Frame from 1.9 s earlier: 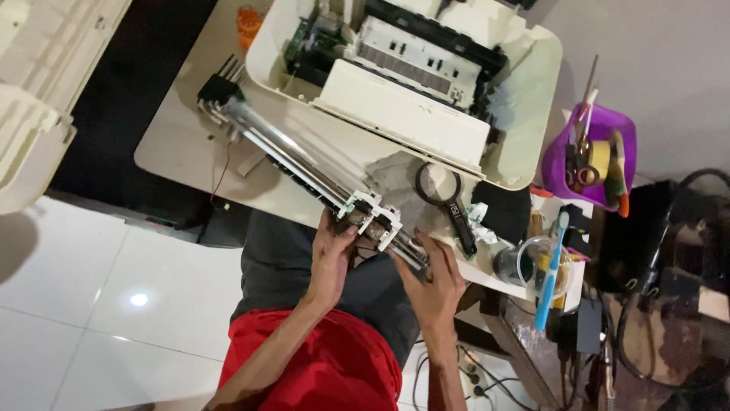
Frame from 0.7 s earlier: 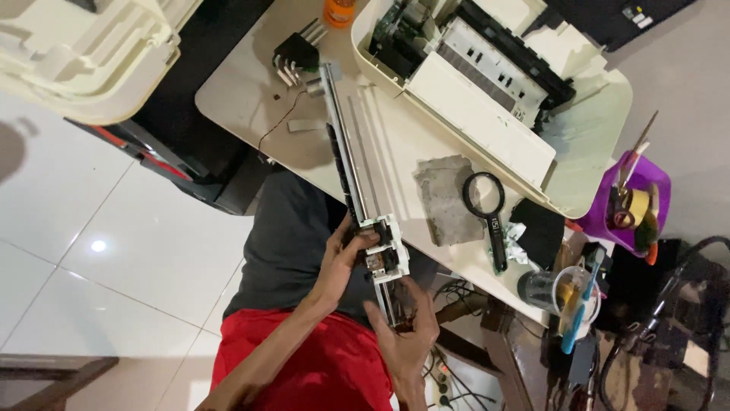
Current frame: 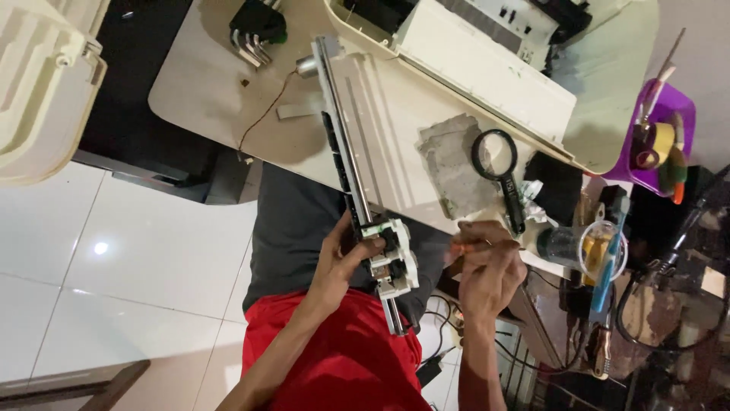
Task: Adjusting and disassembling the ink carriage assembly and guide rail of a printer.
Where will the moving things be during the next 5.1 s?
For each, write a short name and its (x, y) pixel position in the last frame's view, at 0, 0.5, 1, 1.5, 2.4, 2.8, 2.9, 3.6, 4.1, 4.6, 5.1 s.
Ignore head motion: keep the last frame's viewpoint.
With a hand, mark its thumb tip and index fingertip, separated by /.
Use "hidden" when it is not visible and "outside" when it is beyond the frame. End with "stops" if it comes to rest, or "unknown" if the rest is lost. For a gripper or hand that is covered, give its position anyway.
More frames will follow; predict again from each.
printer guide rail with ink carriage: (357, 194) (353, 193) (352, 210) (356, 217) (525, 167) (599, 84) (617, 56) (508, 120) (499, 128) (481, 133) (516, 131)
small orange-handled screwdriver: (468, 247) (431, 257) (421, 310) (471, 311) (580, 314) (678, 227) (720, 197) (622, 221) (620, 225) (598, 224) (599, 228)
left hand: (381, 242)/(351, 209) (376, 243)/(342, 206) (373, 265)/(346, 210) (364, 270)/(362, 224) (504, 246)/(499, 148) (577, 163)/(567, 73) (591, 138)/(579, 55) (509, 175)/(494, 121) (492, 173)/(467, 121) (432, 192)/(447, 167) (464, 217)/(490, 178)
right hand: (520, 238)/(459, 243) (413, 256)/(423, 245) (386, 290)/(397, 286) (387, 313)/(391, 312) (555, 291)/(575, 291) (649, 198)/(672, 196) (684, 172)/(705, 169) (589, 196)/(607, 186) (587, 213)/(595, 195) (565, 222)/(576, 202) (564, 222)/(578, 202)

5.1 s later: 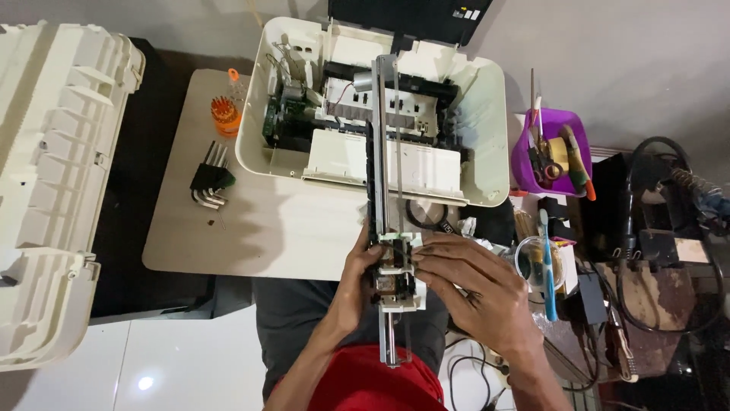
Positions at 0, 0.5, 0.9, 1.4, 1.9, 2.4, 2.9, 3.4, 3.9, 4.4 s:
left hand: (365, 288)/(384, 249) (354, 273)/(377, 229) (361, 254)/(370, 213) (377, 248)/(376, 211) (378, 246)/(369, 205) (383, 247)/(368, 203) stops

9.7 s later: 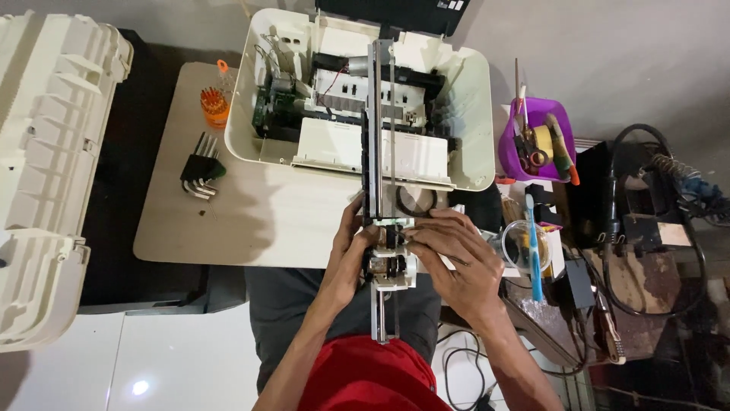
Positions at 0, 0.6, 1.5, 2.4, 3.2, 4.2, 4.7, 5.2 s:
small orange-handled screwdriver: (429, 247) (427, 251) (423, 255) (425, 258) (426, 260) (431, 259) (423, 266) (425, 265)
left hand: (378, 217)/(364, 181) (372, 227)/(365, 189) (370, 228)/(364, 186) (381, 228)/(365, 182) (379, 229)/(365, 186) (385, 231)/(370, 194) (374, 235)/(370, 198) (379, 239)/(369, 197)
right hand: (409, 239)/(409, 230) (401, 245)/(403, 237) (399, 251)/(400, 241) (401, 252)/(402, 244) (402, 250)/(404, 244) (406, 250)/(408, 241) (400, 266)/(402, 255) (399, 255)/(402, 247)

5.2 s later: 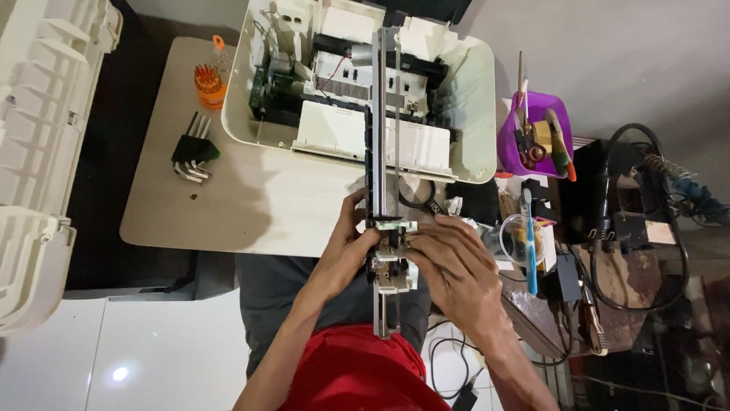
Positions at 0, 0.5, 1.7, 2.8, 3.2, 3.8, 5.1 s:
left hand: (383, 230)/(371, 187) (391, 227)/(372, 187) (381, 236)/(374, 191) (384, 225)/(364, 190) (379, 229)/(358, 199) (373, 243)/(365, 211) (377, 242)/(367, 211)
right hand: (404, 247)/(408, 239) (408, 248)/(409, 239) (405, 253)/(406, 247) (416, 250)/(417, 242) (409, 253)/(409, 245) (405, 260)/(407, 254) (406, 261)/(403, 252)

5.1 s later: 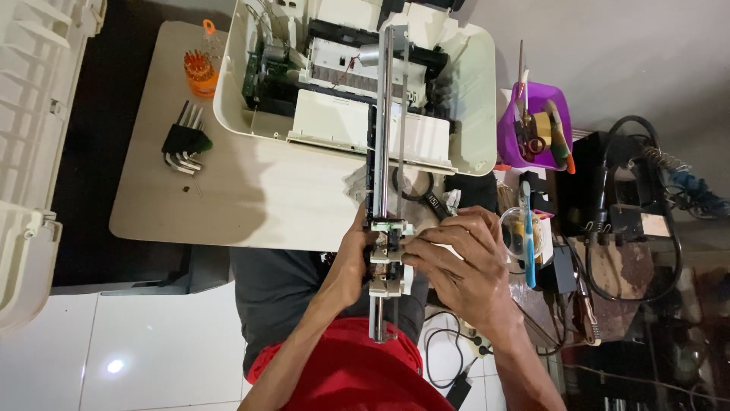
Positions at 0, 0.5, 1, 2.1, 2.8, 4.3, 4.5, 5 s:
small orange-handled screwdriver: (430, 261) (427, 259) (426, 257) (427, 255) (441, 268) (432, 270) (436, 270) (465, 257)
left hand: (375, 235)/(366, 203) (375, 233)/(362, 197) (385, 229)/(375, 180) (378, 228)/(375, 178) (363, 225)/(377, 184) (373, 228)/(377, 186) (375, 228)/(377, 185) (384, 234)/(375, 183)
right hand: (407, 255)/(404, 246) (402, 258)/(400, 249) (400, 251)/(402, 239) (405, 241)/(409, 236) (429, 268)/(432, 263) (412, 262)/(415, 253) (413, 257)/(417, 247) (455, 248)/(445, 240)

